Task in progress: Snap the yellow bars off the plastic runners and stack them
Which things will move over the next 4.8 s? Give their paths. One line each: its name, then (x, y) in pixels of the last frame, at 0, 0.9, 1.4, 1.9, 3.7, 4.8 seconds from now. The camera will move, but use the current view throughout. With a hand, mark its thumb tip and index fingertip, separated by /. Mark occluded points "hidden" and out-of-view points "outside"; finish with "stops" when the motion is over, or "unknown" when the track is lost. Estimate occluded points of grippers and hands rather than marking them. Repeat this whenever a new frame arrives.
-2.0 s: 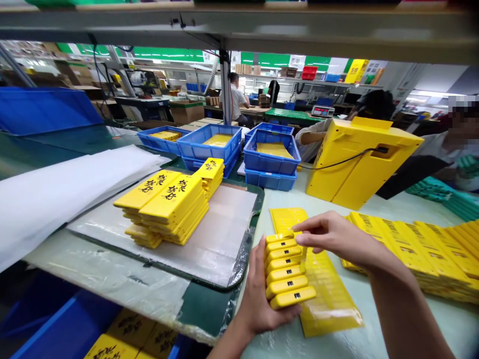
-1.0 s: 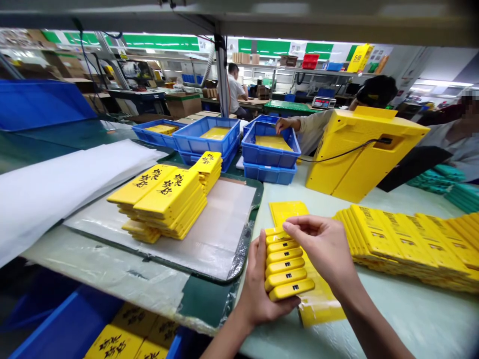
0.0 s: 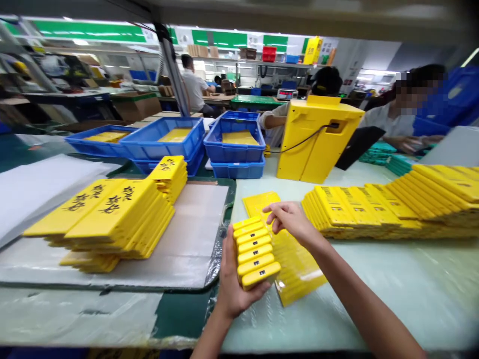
yellow sticker strip: hidden hidden hidden (302, 266) (252, 249) (254, 247)
right hand: (271, 210)/(274, 225) (314, 266)/(312, 272) (311, 261)/(312, 266) (292, 234)/(294, 240) (252, 237)/(262, 230) (261, 219)/(267, 241)

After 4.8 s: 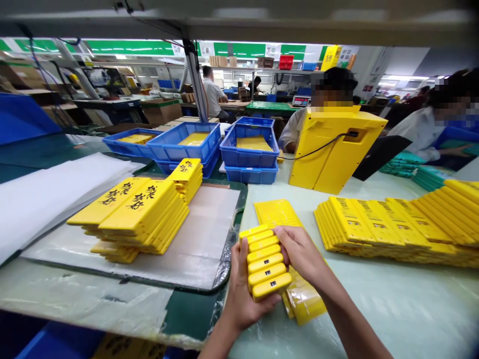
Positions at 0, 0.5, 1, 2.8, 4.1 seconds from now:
sheet of yellow sticker strips: (293, 269) (293, 269) (295, 250) (290, 244) (290, 244)
left hand: (278, 301)/(242, 243) (283, 297)/(244, 229) (280, 296)/(245, 229) unknown
right hand: (271, 225)/(277, 247) (332, 246)/(327, 251) (325, 268)/(324, 271) (281, 255)/(284, 259) (277, 261)/(280, 274)

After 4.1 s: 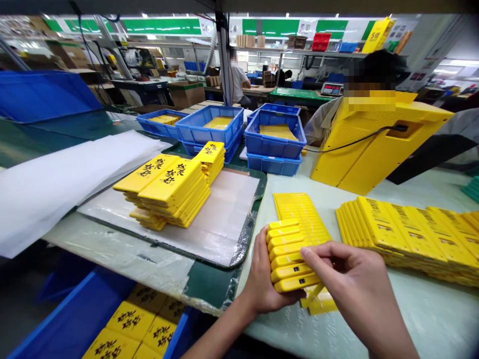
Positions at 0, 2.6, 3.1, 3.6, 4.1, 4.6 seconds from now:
sheet of yellow sticker strips: (308, 229) (308, 229) (315, 244) (314, 246) (314, 245) (322, 256)
yellow sticker strip: hidden hidden hidden hidden (329, 314) (352, 297)
right hand: (301, 250)/(300, 263) (330, 245)/(321, 239) (341, 300)/(334, 302) (342, 301)/(335, 305) (340, 300)/(333, 310) (329, 283)/(333, 284)

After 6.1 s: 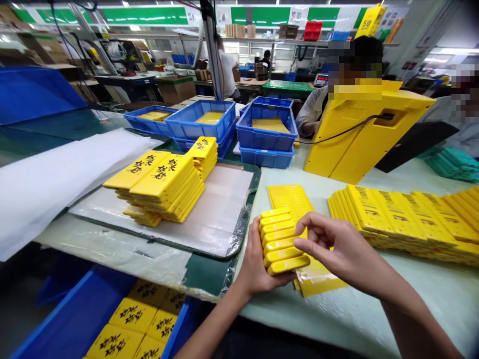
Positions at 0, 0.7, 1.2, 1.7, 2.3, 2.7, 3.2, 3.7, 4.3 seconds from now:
right hand: (291, 249)/(297, 249) (304, 236)/(306, 245) (304, 224)/(304, 233) (306, 214)/(306, 221) (298, 204)/(298, 210) (301, 201)/(302, 207) (301, 200)/(303, 207) (296, 204)/(297, 209) (292, 200)/(292, 207)

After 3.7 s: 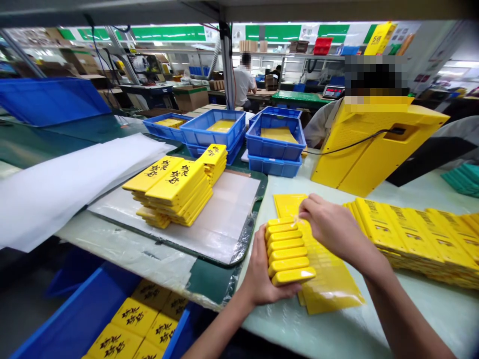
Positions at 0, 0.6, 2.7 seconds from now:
left hand: (301, 295)/(263, 225) (302, 297)/(265, 227) (269, 252)/(262, 228)
right hand: (303, 214)/(304, 220) (299, 211)/(299, 217) (283, 124)/(285, 127)

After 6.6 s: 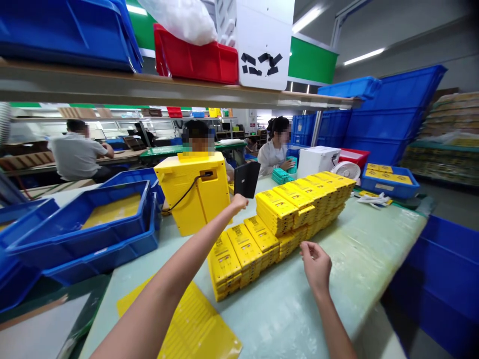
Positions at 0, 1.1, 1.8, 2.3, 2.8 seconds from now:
right hand: (304, 243)/(303, 246) (286, 235)/(294, 216) unknown

